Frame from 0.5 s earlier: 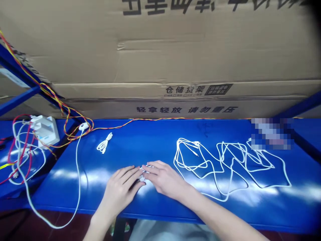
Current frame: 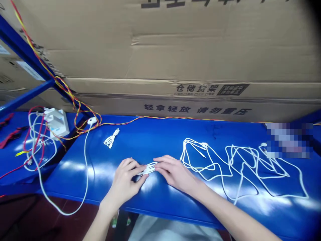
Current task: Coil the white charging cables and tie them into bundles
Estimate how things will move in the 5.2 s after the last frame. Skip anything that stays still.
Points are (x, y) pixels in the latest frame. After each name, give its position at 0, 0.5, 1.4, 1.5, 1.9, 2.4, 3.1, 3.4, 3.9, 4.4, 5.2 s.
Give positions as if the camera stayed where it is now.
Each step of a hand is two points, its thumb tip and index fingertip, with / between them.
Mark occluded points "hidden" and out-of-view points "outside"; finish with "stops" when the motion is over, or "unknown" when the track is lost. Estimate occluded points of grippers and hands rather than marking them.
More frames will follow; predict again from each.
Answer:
white charging cable: (147, 169) (149, 169) (150, 167) (151, 167) (154, 170) (156, 171) (158, 176) (155, 175) (153, 168) (155, 173) (151, 181)
black twist tie: (215, 132) (215, 132) (215, 132) (215, 132) (211, 136) (198, 140) (156, 168) (160, 171) (154, 170) (156, 177) hidden
left hand: (147, 172)/(149, 167) (147, 173)/(151, 169) (147, 170)/(154, 167) (149, 171)/(154, 167) (151, 174)/(157, 169) (153, 174)/(158, 170) (155, 178)/(161, 175) (155, 176)/(160, 174) (151, 173)/(154, 168) (154, 178)/(156, 173) (155, 182)/(157, 168)
right hand: (159, 170)/(153, 169) (157, 170)/(152, 163) (209, 134)/(208, 136) (217, 131)/(220, 136) (211, 137)/(216, 139) (199, 140)/(198, 141) (158, 166)/(155, 171) (163, 175)/(159, 173) (159, 176)/(152, 175) (157, 171)/(154, 169) (156, 177)/(155, 179)

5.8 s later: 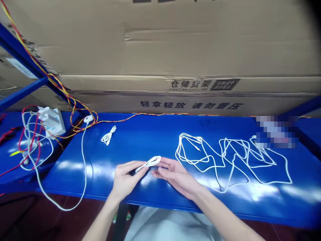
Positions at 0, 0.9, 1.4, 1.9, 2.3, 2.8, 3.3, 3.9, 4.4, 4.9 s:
white charging cable: (149, 163) (154, 168) (149, 171) (154, 171) (153, 171) (154, 170) (153, 169) (152, 171) (151, 165) (155, 160)
left hand: (148, 168)/(149, 165) (149, 172)/(155, 170) (149, 172)/(152, 172) (150, 172)/(152, 179) (149, 172)/(150, 179) (149, 172)/(150, 179) (150, 170)/(152, 175) (148, 165)/(151, 163) (149, 161)/(152, 162) (151, 165)/(158, 160)
right hand: (158, 168)/(152, 160) (155, 170)/(154, 168) (156, 169)/(155, 173) (160, 167)/(156, 173) (160, 167)/(163, 173) (161, 165)/(159, 166) (155, 166)/(151, 166) (155, 170)/(149, 170) (155, 163)/(152, 165) (156, 156)/(153, 159)

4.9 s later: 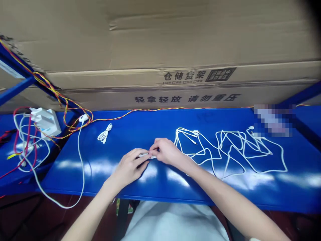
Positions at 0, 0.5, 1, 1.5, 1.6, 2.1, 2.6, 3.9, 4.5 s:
white charging cable: (152, 156) (153, 149) (147, 144) (147, 145) (147, 145) (148, 152) (151, 155) (150, 155) (149, 153)
black twist tie: hidden hidden (148, 145) (148, 148) (148, 148) (148, 151) hidden hidden hidden
left hand: (148, 160)/(154, 156) (150, 153)/(152, 152) (149, 145)/(149, 147) (148, 145)/(148, 148) (148, 145)/(148, 148) (147, 151)/(150, 150) (146, 156)/(153, 158) (148, 157)/(152, 159) (151, 153)/(150, 157)
right hand: (153, 151)/(150, 154) (154, 143)/(152, 144) (155, 145)/(153, 145) (149, 147)/(149, 147) (150, 147)/(149, 148) (150, 152)/(148, 154) (150, 149)/(149, 147) (152, 151)/(152, 153) (152, 150)/(147, 143)

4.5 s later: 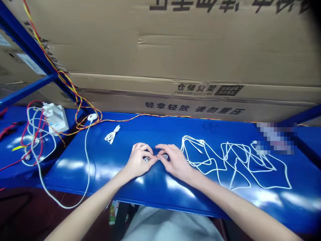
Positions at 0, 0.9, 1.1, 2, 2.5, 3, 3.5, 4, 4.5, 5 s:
white charging cable: (156, 157) (156, 156) (157, 156) (159, 160) (159, 163) (157, 161) (153, 161) (119, 139) (119, 135) (121, 138)
black twist tie: hidden (157, 156) (157, 156) (158, 161) (158, 164) (158, 161) (153, 161) (142, 153) (132, 145) (121, 137)
left hand: (158, 158)/(157, 162) (156, 157)/(159, 154) (156, 158)/(159, 155) (158, 161)/(161, 160) (158, 164)/(161, 162) (159, 163)/(160, 160) (154, 161)/(154, 161) (122, 139)/(118, 140) (124, 135)/(117, 132) (194, 143)/(193, 141)
right hand: (160, 155)/(155, 148) (162, 166)/(158, 163) (162, 170)/(158, 164) (165, 160)/(161, 158) (164, 165)/(163, 164) (164, 165)/(161, 164) (166, 169)/(159, 165) (246, 157)/(241, 152) (269, 170)/(265, 165) (284, 147)/(281, 145)

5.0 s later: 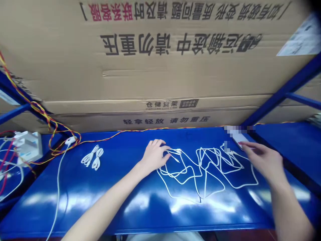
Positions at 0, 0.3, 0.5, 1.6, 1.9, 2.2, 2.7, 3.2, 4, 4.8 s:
white charging cable: (172, 165) (171, 163) (161, 155) (151, 147) (149, 154) (152, 160) (142, 140) (140, 141) (137, 150) (141, 149)
left hand: (169, 154)/(169, 152) (166, 147)/(167, 149) (147, 135)/(145, 132) (141, 153)/(142, 141) (147, 159)/(147, 153) (151, 163)/(154, 163) (113, 139)/(114, 139) (121, 143)/(122, 143) (122, 145)/(118, 136) (144, 155)/(145, 153)
right hand: (241, 146)/(240, 144) (233, 147)/(233, 147) (228, 156)/(225, 153) (164, 156)/(160, 156) (160, 167)/(156, 166) (161, 165)/(160, 167) (201, 140)/(205, 142) (196, 140)/(193, 142) (157, 173)/(155, 172) (158, 168)/(154, 166)

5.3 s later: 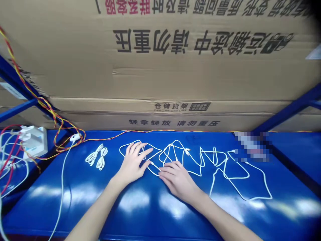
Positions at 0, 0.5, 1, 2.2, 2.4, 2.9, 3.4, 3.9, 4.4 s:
white charging cable: (182, 159) (182, 158) (189, 153) stops
left hand: (149, 161)/(153, 151) (155, 178)/(156, 165) (156, 180)/(159, 166) (157, 181)/(158, 180) (157, 180)/(159, 179) (155, 179)/(160, 174) (158, 179)/(161, 164) (159, 179)/(161, 163) (160, 180)/(161, 169)
right hand: (162, 176)/(158, 176) (172, 174)/(160, 173) (183, 166)/(171, 161) (165, 185)/(162, 173) (165, 181)/(162, 172) (167, 176)/(165, 175) (167, 178)/(161, 173) (168, 180)/(163, 164) (165, 180)/(163, 163)

